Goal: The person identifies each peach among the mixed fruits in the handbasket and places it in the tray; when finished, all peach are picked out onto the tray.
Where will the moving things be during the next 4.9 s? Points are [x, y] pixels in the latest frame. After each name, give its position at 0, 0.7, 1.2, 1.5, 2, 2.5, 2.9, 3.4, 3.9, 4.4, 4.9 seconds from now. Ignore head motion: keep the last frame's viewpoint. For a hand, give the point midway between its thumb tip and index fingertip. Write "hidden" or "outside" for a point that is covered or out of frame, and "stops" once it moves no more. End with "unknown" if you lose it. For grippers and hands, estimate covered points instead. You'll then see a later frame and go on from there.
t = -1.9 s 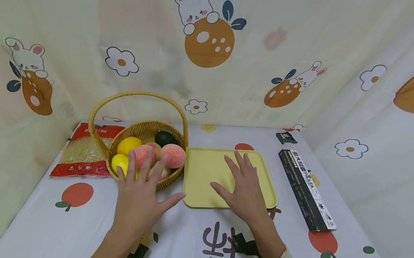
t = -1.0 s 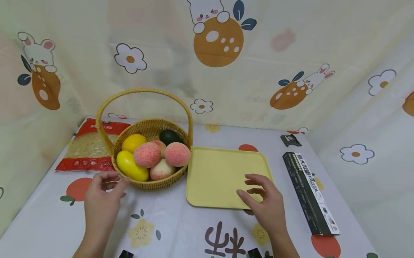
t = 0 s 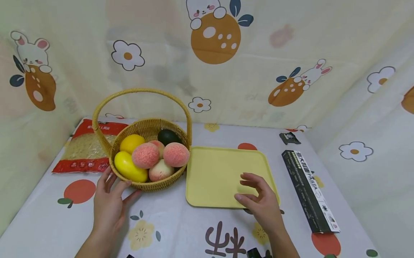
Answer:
pink peach: [176, 155] [176, 155] [176, 154] [175, 154] [174, 153] [179, 153] [195, 151] [209, 149] [207, 146] [201, 150] [201, 151]
right hand: [245, 181] [212, 162] [183, 153] [175, 153] [175, 153] [182, 152] [196, 149] [210, 147] [208, 145] [201, 151] [203, 150]

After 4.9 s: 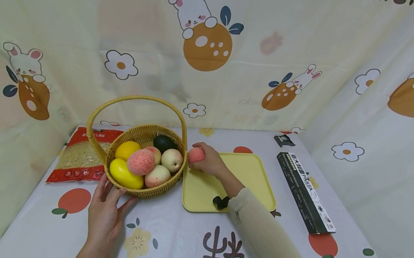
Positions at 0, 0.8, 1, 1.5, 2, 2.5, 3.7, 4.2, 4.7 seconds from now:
right hand: [199, 155] [203, 153] [205, 152] [214, 153] [220, 158] [221, 170] [170, 157] [152, 157] [140, 162]

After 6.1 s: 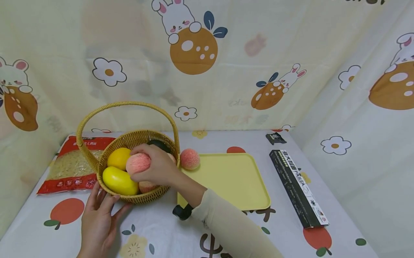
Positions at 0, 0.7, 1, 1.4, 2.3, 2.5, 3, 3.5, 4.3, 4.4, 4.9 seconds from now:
pink peach: [139, 164] [154, 165] [159, 165] [169, 166] [206, 164] [215, 164] [222, 159] [216, 156] [211, 158] stops
right hand: [141, 164] [155, 163] [160, 164] [170, 166] [207, 162] [216, 161] [223, 156] [218, 152] stops

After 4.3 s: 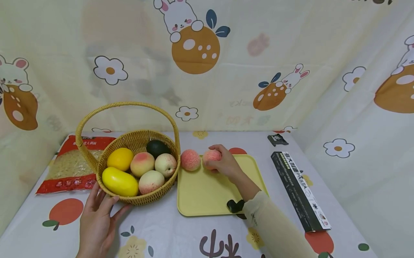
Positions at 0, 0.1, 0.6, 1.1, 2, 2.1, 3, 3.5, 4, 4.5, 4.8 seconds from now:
right hand: [214, 155] [214, 155] [216, 155] [223, 155] [223, 164] [218, 165] [169, 168] [150, 179] [150, 186] stops

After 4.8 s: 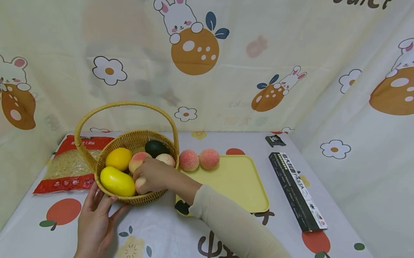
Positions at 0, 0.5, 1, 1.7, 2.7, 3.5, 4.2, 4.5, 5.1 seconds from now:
pink and cream peach: [146, 183] [145, 176] [143, 176] [154, 168] [197, 158] [241, 162] [235, 162] [232, 162] [230, 160]
right hand: [147, 184] [147, 174] [146, 172] [158, 165] [203, 155] [244, 157] [236, 156] stops

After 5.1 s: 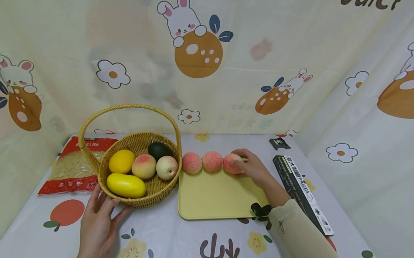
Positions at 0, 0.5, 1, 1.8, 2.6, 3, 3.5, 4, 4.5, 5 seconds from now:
pale cream peach: [167, 168] [167, 168] [167, 168] [167, 168] [166, 167] [165, 168] [165, 168] [163, 169] [161, 166] [159, 162]
right hand: [237, 157] [244, 156] [251, 158] [198, 173] [164, 166] [164, 168] [165, 168] [164, 172] [164, 167] [163, 162]

